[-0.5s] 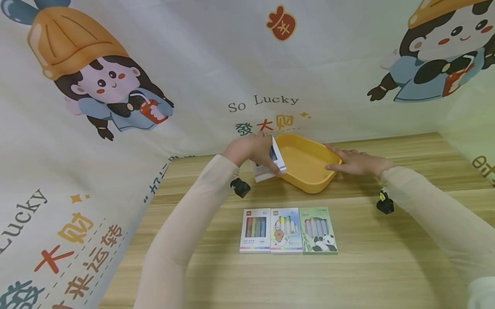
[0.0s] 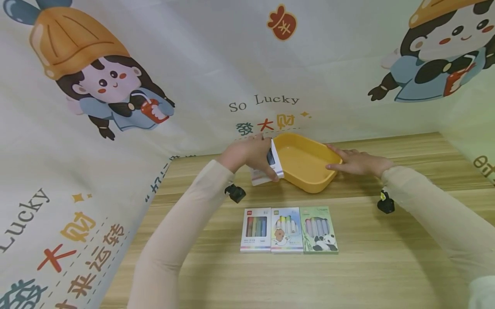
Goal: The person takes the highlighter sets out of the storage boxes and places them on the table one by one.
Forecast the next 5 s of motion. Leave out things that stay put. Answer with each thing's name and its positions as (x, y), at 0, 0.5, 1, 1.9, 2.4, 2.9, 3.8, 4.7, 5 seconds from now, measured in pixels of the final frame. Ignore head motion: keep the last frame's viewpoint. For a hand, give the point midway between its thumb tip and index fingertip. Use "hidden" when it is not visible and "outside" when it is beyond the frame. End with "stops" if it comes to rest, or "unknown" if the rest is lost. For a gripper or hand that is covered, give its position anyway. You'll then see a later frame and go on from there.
white highlighter box with dark pens: (267, 163) (263, 167) (256, 170) (247, 178) (242, 184) (237, 190) (232, 200) (230, 211) (230, 213)
left hand: (267, 160) (265, 162) (259, 166) (250, 173) (246, 179) (242, 185) (237, 195) (235, 206) (235, 208)

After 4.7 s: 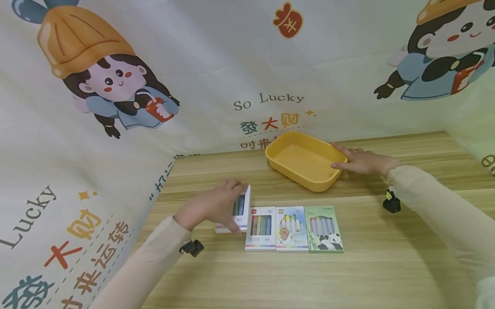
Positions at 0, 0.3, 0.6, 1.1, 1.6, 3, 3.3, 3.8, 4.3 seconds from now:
white highlighter box with dark pens: (234, 209) (234, 212) (234, 215) (234, 219) (233, 222) (232, 229) (232, 229) (232, 230) hidden

